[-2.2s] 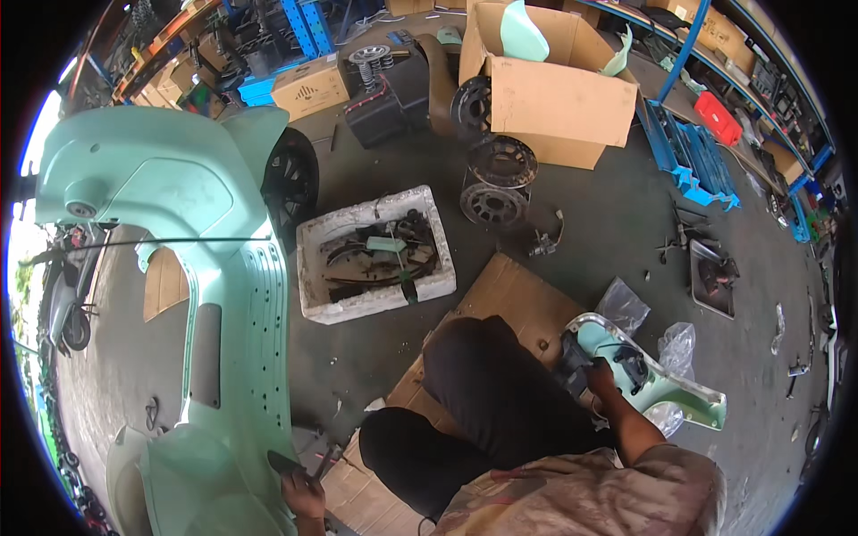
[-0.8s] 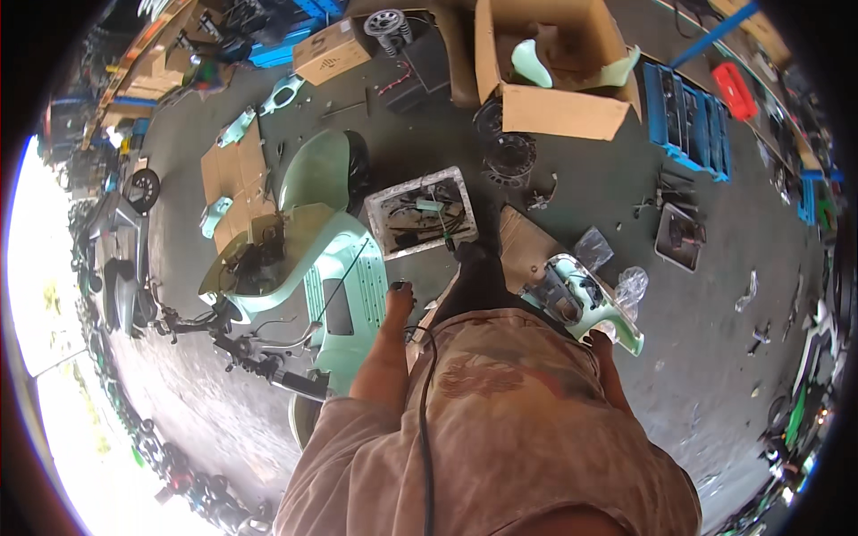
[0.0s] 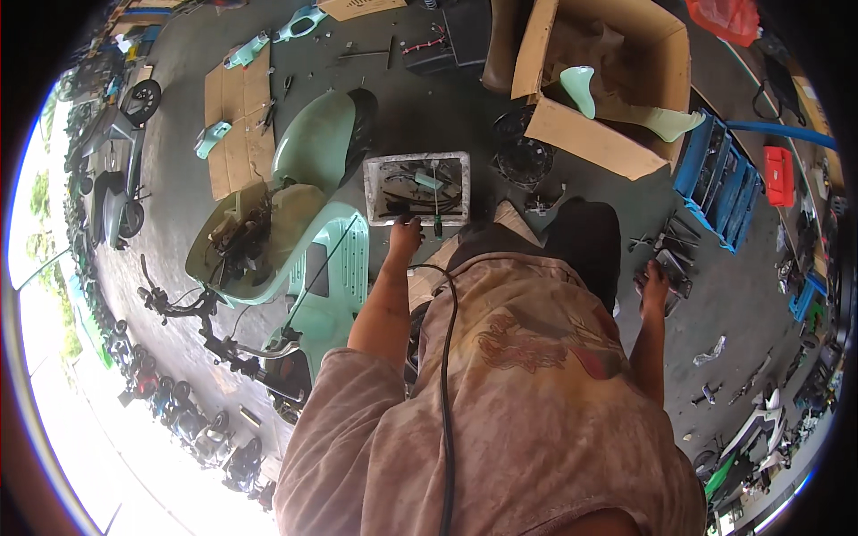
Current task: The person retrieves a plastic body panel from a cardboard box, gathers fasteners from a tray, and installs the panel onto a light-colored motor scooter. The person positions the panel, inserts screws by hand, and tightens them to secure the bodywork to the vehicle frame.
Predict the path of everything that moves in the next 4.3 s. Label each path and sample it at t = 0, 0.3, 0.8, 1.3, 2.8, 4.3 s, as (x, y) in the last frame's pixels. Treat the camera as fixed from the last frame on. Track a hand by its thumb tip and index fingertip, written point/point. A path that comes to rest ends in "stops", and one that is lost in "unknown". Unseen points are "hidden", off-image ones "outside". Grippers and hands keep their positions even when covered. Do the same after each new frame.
large mint-green scooter body panel: (630, 114) (630, 114) (630, 114) (636, 117) (670, 113) (631, 117)
left hand: (418, 216)/(416, 218) (437, 247)/(437, 249) (504, 347)/(498, 346) (530, 362)/(527, 362) (548, 183)/(551, 198) (579, 283)/(574, 279)
right hand: (650, 261)/(650, 258) (710, 197)/(707, 198) (693, 120)/(685, 131) (680, 126)/(671, 134) (752, 202)/(740, 183) (633, 44)/(636, 18)

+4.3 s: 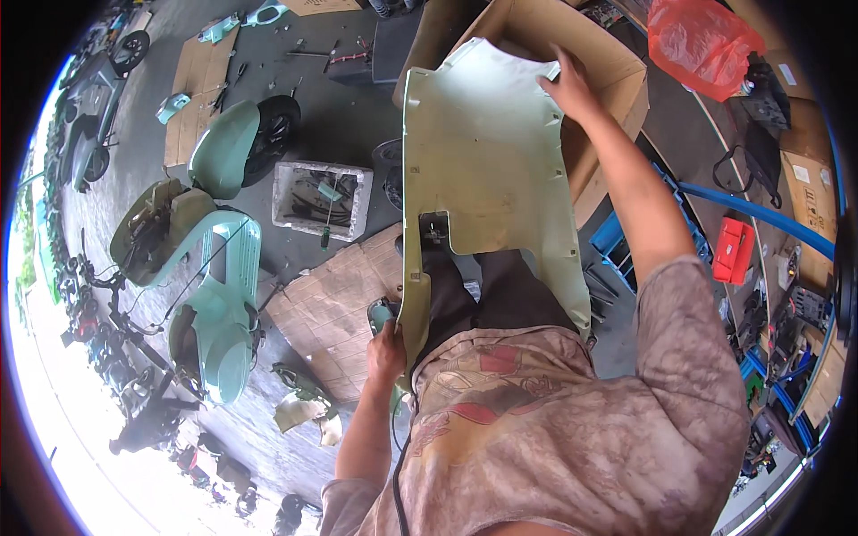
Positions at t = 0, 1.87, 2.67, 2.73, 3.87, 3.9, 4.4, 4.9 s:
large mint-green scooter body panel: (485, 167) (313, 268) (218, 378) (218, 381) (254, 403) (253, 406) (270, 401) (306, 411)
left hand: (399, 330)/(399, 324) (296, 360)/(265, 342) (256, 437)/(220, 427) (252, 439)/(219, 430) (224, 470)/(213, 454) (225, 470)/(214, 455) (254, 458)/(246, 450) (282, 466)/(277, 465)
right hand: (538, 78)/(552, 46) (337, 282)/(310, 295) (214, 362)/(205, 373) (217, 364)/(206, 374) (175, 425)/(167, 417) (173, 422)/(163, 417) (300, 296)/(296, 281) (367, 230)/(372, 219)

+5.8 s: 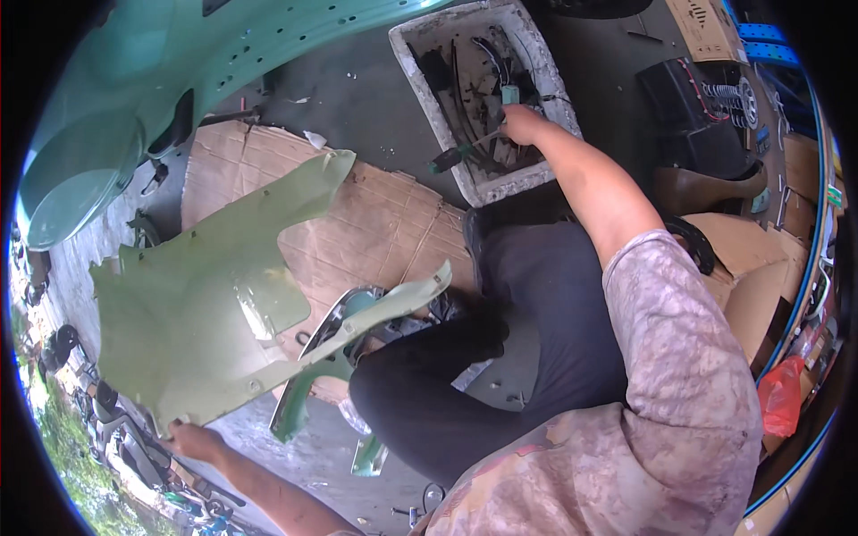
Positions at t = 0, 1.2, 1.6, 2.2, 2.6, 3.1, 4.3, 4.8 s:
large mint-green scooter body panel: (208, 315) (211, 336) (232, 318) (231, 320) (235, 319) (231, 325) (270, 333) (261, 319)
small mint-green plastic cover: (509, 96) (506, 90) (521, 122) (535, 121) (546, 115) hidden hidden hidden
small black rectangular part: (436, 70) (436, 70) (436, 70) (436, 70) (436, 70) (436, 70) (498, 82) (476, 66)
left hand: (181, 425)/(174, 420) (212, 473)/(209, 478) (230, 467)/(227, 470) (229, 468)/(226, 471) (231, 465)/(227, 471) (243, 469)/(238, 474) (274, 462)/(271, 472) (265, 458)/(261, 471)
right hand: (497, 127)/(497, 117) (489, 117)/(500, 77) (517, 98)/(524, 75) (534, 93)/(536, 72) (539, 85)/(539, 72) (475, 82)/(479, 59) (508, 82)/(506, 72) (509, 71)/(519, 59)

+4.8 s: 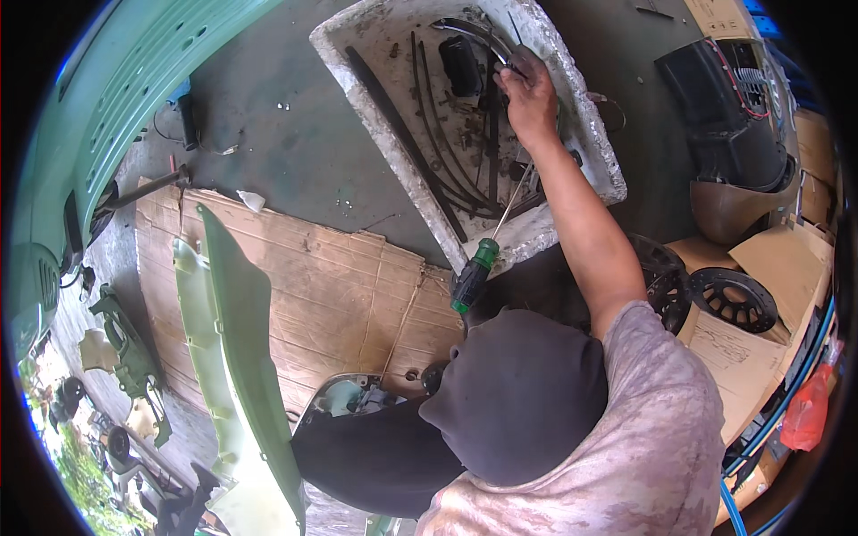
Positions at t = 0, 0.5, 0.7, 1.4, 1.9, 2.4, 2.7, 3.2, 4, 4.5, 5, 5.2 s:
large mint-green scooter body panel: (241, 402) (233, 385) (227, 382) (213, 372) (221, 369) (225, 376) (232, 389) (242, 436) (269, 519) (269, 519) (258, 506) (267, 507)
small mint-green plastic cover: hidden (554, 113) (551, 118) (405, 132) (477, 125) (477, 125) (477, 125) (477, 125) hidden hidden hidden hidden
left hand: outside outside outside (237, 527)/outside outside (256, 532)/outside (260, 531)/outside (279, 532)/(283, 535) outside/(319, 535) outside/(333, 522) (343, 515)/(325, 516) (347, 513)/(338, 516)
right hand: (505, 69)/(516, 51) (545, 129)/(563, 129) (526, 143)/(568, 120) (396, 168)/(420, 145) (562, 152)/(559, 151) (551, 156)/(552, 153) (546, 156)/(553, 148) (559, 135)/(551, 107) (435, 461)/(425, 447) (410, 464)/(397, 454) (356, 529)/(346, 523) (357, 532)/(348, 526)

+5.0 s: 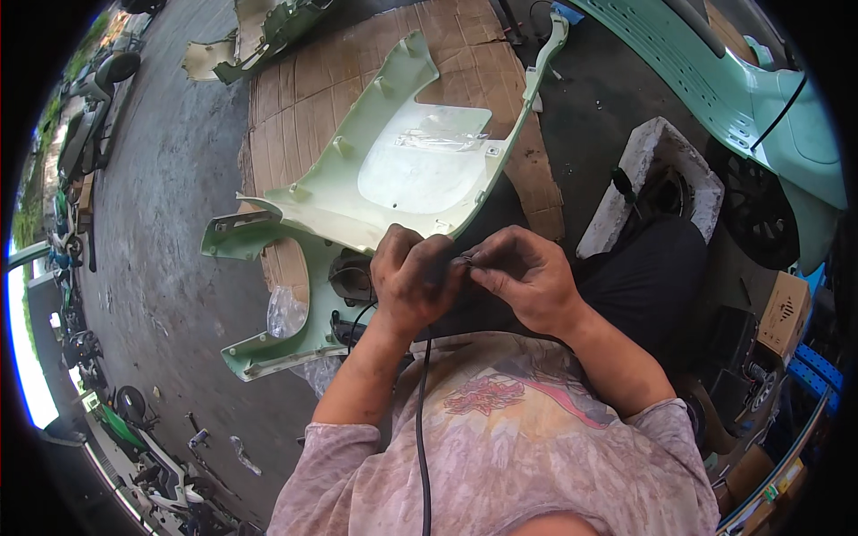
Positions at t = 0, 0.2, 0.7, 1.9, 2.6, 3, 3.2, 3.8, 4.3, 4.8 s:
large mint-green scooter body panel: (395, 163) (394, 175) (377, 192) (405, 174) (387, 189) (381, 196) (381, 196) (380, 201) (383, 202) (378, 209)
small metal clip nut: (461, 260) (461, 264) (457, 253) hidden (449, 251) (427, 230) (427, 242) (429, 258) (432, 260) (430, 268)
left hand: (461, 258)/(442, 243) (459, 264)/(448, 256) (452, 263)/(447, 241) (445, 277)/(447, 265) (438, 265)/(427, 242) (416, 279)/(395, 253) (423, 278)/(406, 259) (437, 285)/(422, 279) (441, 294)/(422, 282) (434, 296)/(419, 294)
right hand: (478, 274)/(478, 261) (475, 278)/(474, 265) (472, 263)/(469, 237) (467, 285)/(463, 269) (462, 258)/(448, 230) (424, 217)/(425, 216) (424, 234)/(430, 228) (427, 248)/(436, 245) (433, 254)/(429, 251) (430, 263)/(420, 259)

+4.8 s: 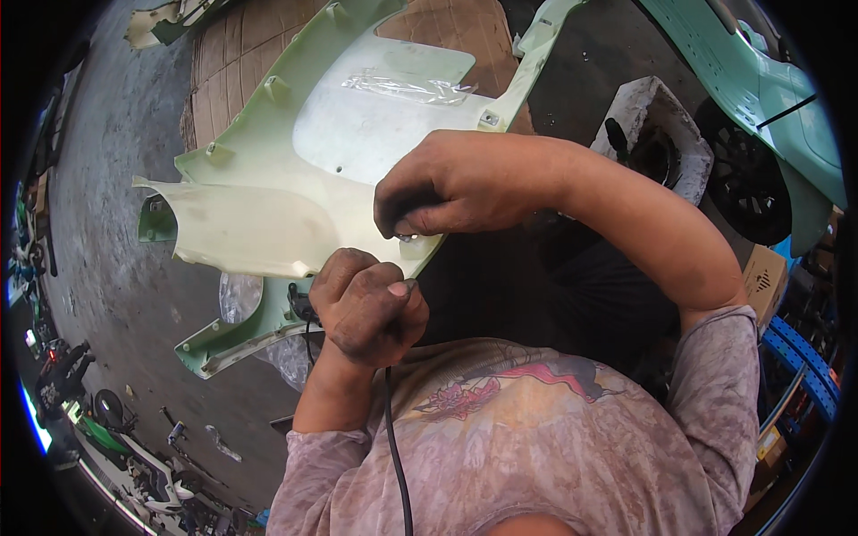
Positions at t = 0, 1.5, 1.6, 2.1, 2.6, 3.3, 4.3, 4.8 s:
large mint-green scooter body panel: (335, 158) (282, 182) (278, 174) (272, 177) (300, 182) (306, 187) (297, 177) (356, 136)
small metal clip nut: (408, 237) hidden hidden hidden (396, 247) (400, 265) (396, 258) hidden
left hand: (419, 279)/(399, 280) (452, 312)/(443, 299) (454, 310)/(441, 294) (442, 324)/(428, 310) (425, 321)/(414, 337) (417, 328)/(401, 350) (402, 311)/(377, 327) (337, 296)/(315, 302)
right hand: (408, 231)/(393, 225) (424, 232)/(428, 229) (444, 247)/(422, 227) (457, 274)/(413, 246) (395, 236)/(399, 243) (395, 249)/(397, 243) (416, 275)/(388, 248) (399, 272)/(369, 244)

